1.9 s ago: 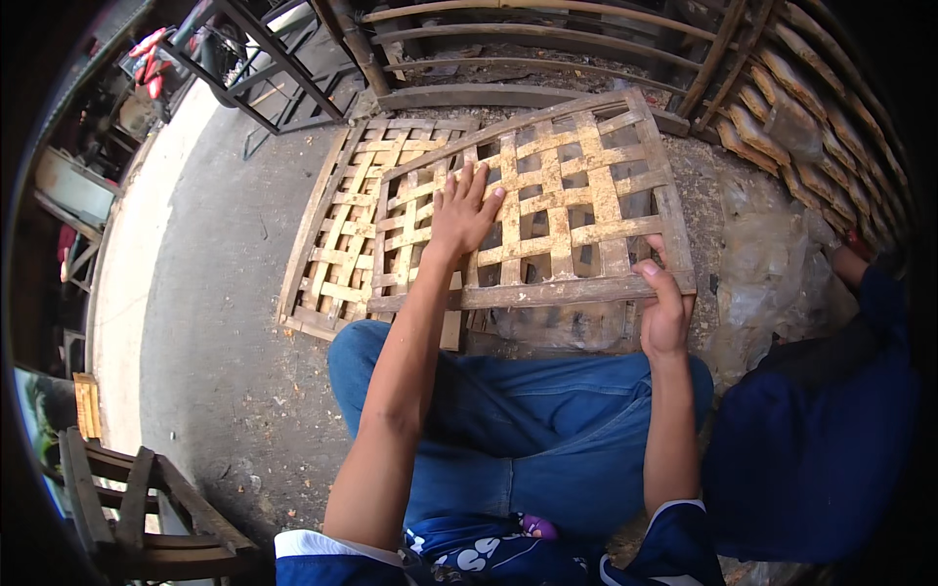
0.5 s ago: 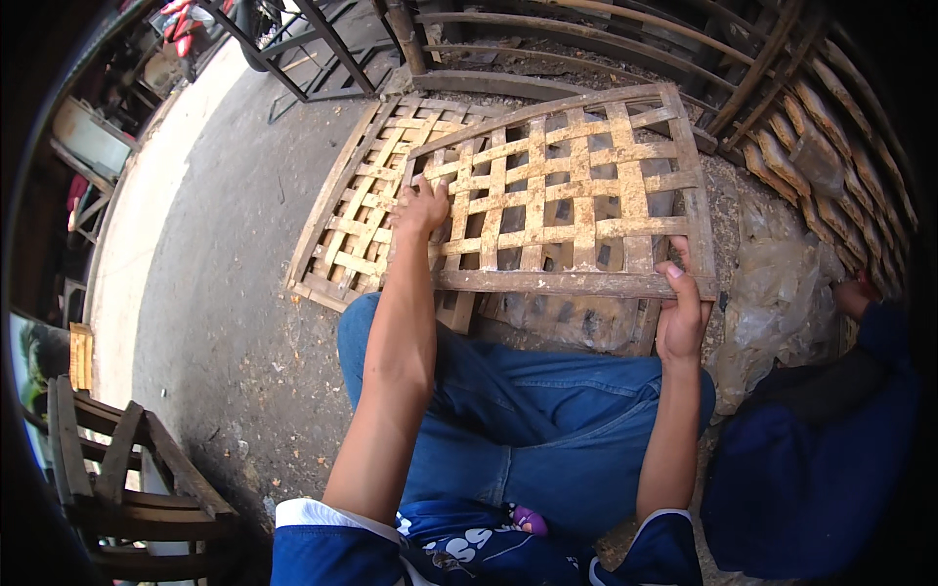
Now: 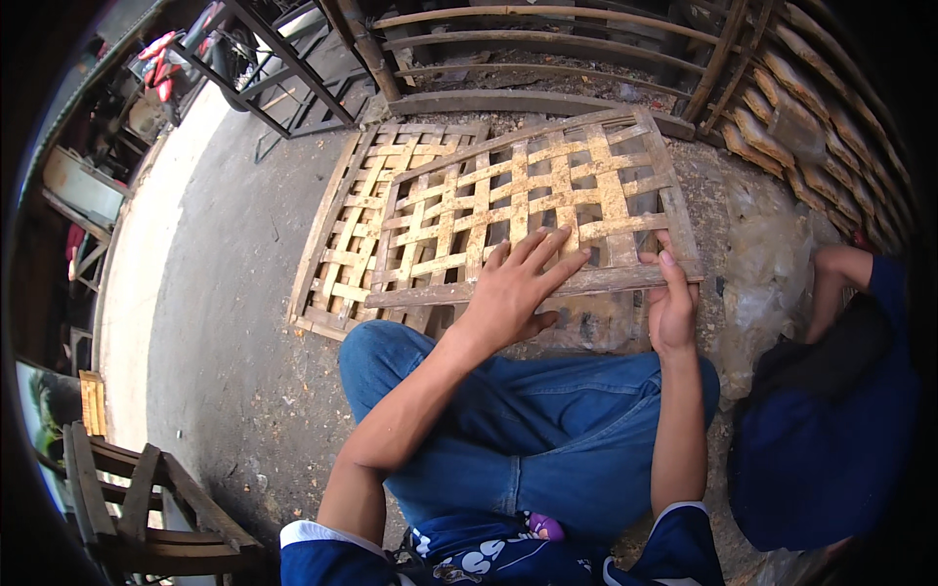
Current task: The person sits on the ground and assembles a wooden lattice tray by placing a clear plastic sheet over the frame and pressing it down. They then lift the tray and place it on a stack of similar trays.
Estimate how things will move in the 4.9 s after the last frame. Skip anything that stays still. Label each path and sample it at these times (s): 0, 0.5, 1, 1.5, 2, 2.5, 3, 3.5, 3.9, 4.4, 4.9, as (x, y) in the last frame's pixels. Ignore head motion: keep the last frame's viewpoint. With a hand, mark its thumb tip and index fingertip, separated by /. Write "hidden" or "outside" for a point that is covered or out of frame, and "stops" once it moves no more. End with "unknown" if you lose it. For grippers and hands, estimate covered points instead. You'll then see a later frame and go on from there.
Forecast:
woven bamboo lattice tray: (531, 208) (516, 149) (510, 140) (520, 216) (538, 182) (540, 186) (518, 227) (527, 213) (539, 218) (554, 213) (548, 212)
left hand: (561, 289)/(580, 247) (465, 140)/(451, 108) (451, 24)/outside (532, 141)/(509, 111) (599, 170)/(577, 128) (384, 207)/(368, 210) (543, 204)/(533, 173) (425, 190)/(410, 184) (587, 215)/(577, 172) (549, 166)/(534, 140) (524, 201)/(517, 173)
right hand: (663, 254)/(661, 226) (644, 249)/(666, 207) (695, 264)/(667, 228) (658, 241)/(636, 243) (672, 241)/(652, 241) (683, 243)/(663, 252) (653, 254)/(628, 253) (667, 250)/(647, 252) (679, 252)/(658, 253) (684, 253)/(670, 256) (667, 246)/(650, 248)

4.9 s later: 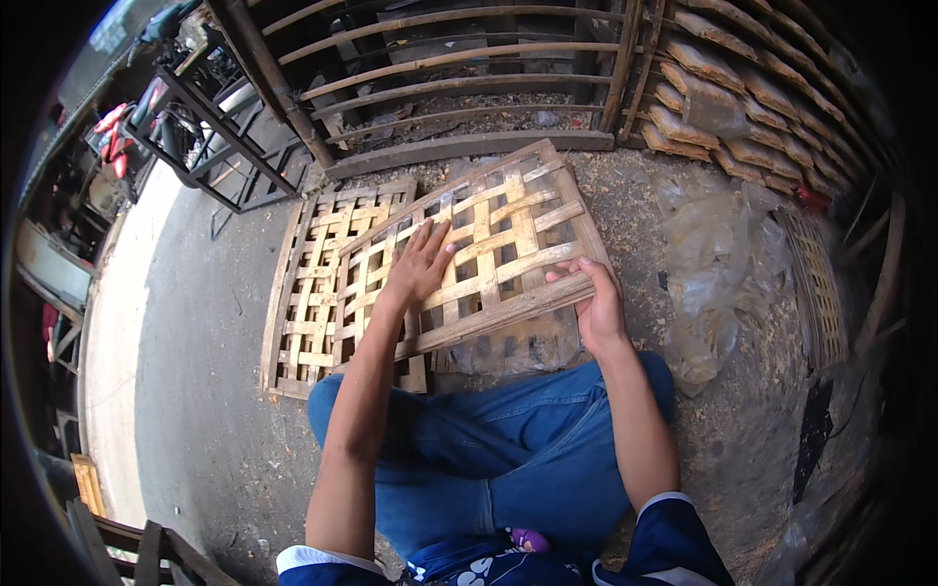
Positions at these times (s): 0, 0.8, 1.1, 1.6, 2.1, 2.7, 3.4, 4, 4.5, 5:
woven bamboo lattice tray: (472, 252) (456, 261) (461, 255) (454, 259) (469, 254) (468, 260) (460, 263) stops
left hand: (451, 246)/(443, 221) (523, 291)/(522, 244) (405, 251)/(385, 240) (514, 260)/(508, 220) (394, 246)/(373, 244) (475, 243)/(455, 218) (545, 258)/(533, 219) (539, 236)/(528, 196) (415, 248)/(401, 236) (554, 254)/(543, 216)

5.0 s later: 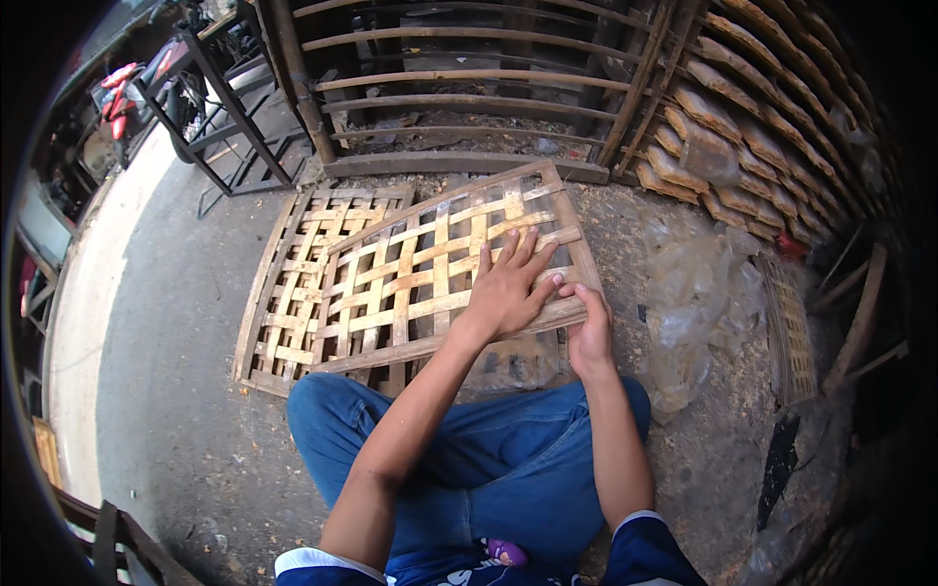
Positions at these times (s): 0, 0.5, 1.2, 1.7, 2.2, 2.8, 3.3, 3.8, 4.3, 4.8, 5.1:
woven bamboo lattice tray: (454, 268) (458, 264) (460, 266) (459, 268) (455, 269) (451, 268) (448, 267) (452, 268) (448, 230) (431, 224) (407, 274)
left hand: (548, 275)/(540, 237) (397, 254)/(383, 243) (429, 250)/(407, 235) (562, 268)/(551, 228) (408, 258)/(396, 239) (416, 257)/(399, 241) (518, 277)/(512, 240) (393, 257)/(382, 248) (380, 222)/(369, 233) (252, 237)/(269, 219) (255, 275)/(281, 233)
right hand: (582, 287)/(566, 291) (580, 284)/(563, 289) (581, 286)/(565, 291) (582, 287)/(566, 291) (575, 285)/(558, 291) (574, 286)/(557, 292) (575, 288)/(558, 292) (574, 287)/(557, 290) (596, 278)/(584, 273) (578, 275)/(579, 267) (565, 275)/(546, 275)

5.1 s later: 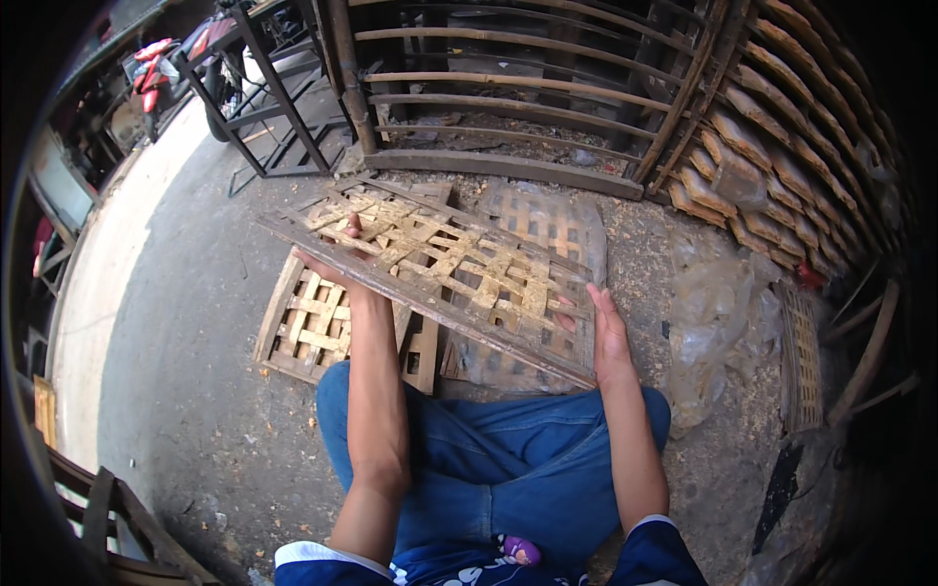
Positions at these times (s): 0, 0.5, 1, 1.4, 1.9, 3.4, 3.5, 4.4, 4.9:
woven bamboo lattice tray: (451, 271) (474, 270) (488, 282) (495, 286) (489, 286) (481, 299) (476, 302) (475, 248) (527, 230)
left hand: (295, 257)/(324, 218) (337, 244)/(363, 233) (419, 226)/(386, 204) (489, 269)/(474, 243) (381, 254)/(368, 237) (437, 253)/(396, 262) (433, 249)/(394, 260) (454, 207)/(424, 184) (433, 211)/(441, 225)
right hand: (604, 286)/(582, 285) (592, 307)/(592, 273) (576, 319)/(593, 267) (587, 325)/(593, 277) (574, 316)/(578, 273) (586, 301)/(584, 293) (584, 303)/(584, 294) (615, 300)/(632, 280) (636, 306)/(643, 299)

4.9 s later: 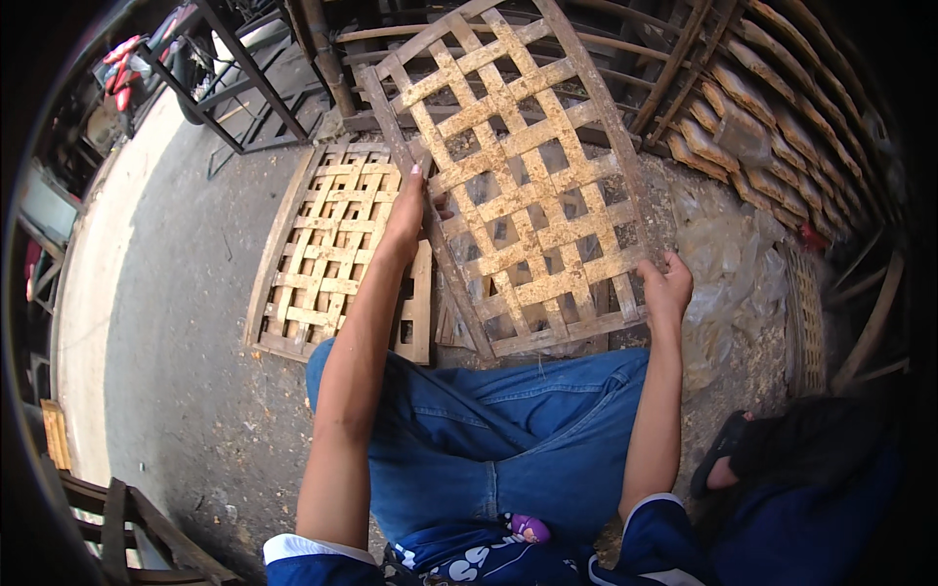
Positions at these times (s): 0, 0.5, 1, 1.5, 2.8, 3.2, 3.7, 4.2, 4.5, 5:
woven bamboo lattice tray: (520, 183) (526, 207) (527, 231) (526, 240) stops
clear plastic sheet: hidden hidden hidden hidden (712, 237) (712, 237) (712, 237) (712, 239) (712, 227) (609, 176)
left hand: (416, 169)/(426, 184) (457, 207)/(445, 222) (464, 226)/(443, 241) (473, 240)/(445, 236) (451, 265)/(463, 226) (458, 272)/(461, 226) (455, 274)/(458, 231) (464, 269)/(462, 236) (468, 263)/(467, 234) (484, 196)/(473, 200)
right hand: (641, 262)/(647, 254) (615, 273)/(633, 279) (590, 290)/(611, 301) (591, 287)/(616, 287) (582, 279)/(609, 274) (566, 283)/(587, 277) (629, 238)/(640, 244) (684, 260)/(704, 271) (689, 238)/(704, 245) (609, 160)/(601, 145)

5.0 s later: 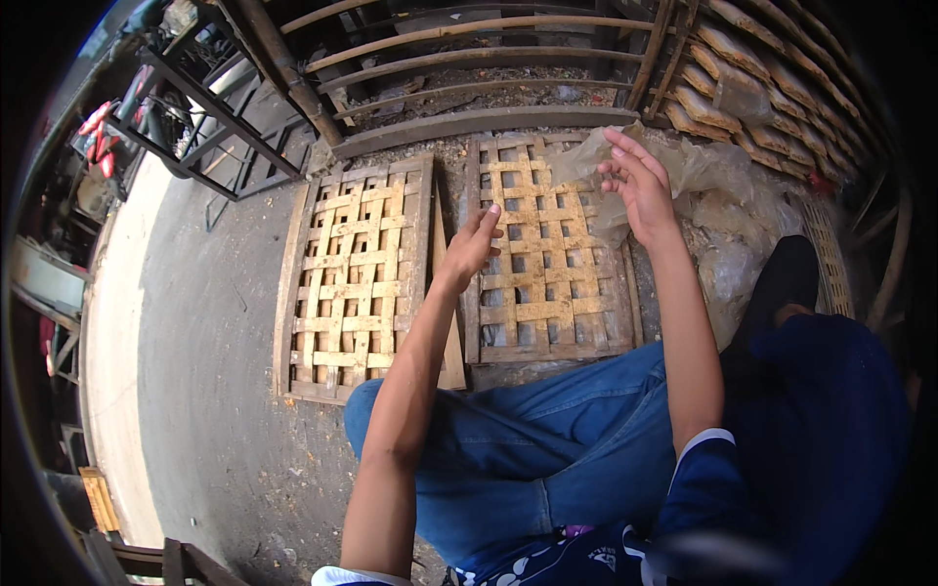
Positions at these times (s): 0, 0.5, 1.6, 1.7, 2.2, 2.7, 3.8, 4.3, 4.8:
clear plastic sheet: (623, 176) (564, 225) (552, 233) (551, 230) (570, 212) (517, 214) (520, 252) (527, 259) (536, 253)
left hand: (491, 208)/(480, 211) (513, 231)/(510, 214) (510, 278)/(492, 242) (525, 287)/(508, 240) (530, 266)/(522, 242) (425, 209)/(449, 199) (447, 245)/(426, 217) (461, 287)/(466, 277) (487, 270)/(496, 265)
right hand: (616, 151)/(605, 134) (575, 221)/(569, 237) (560, 249)/(566, 245) (560, 247)/(566, 243) (563, 226)/(564, 212) (555, 242)/(564, 239) (589, 243)/(590, 233) (698, 221)/(715, 222) (544, 292)/(556, 299)

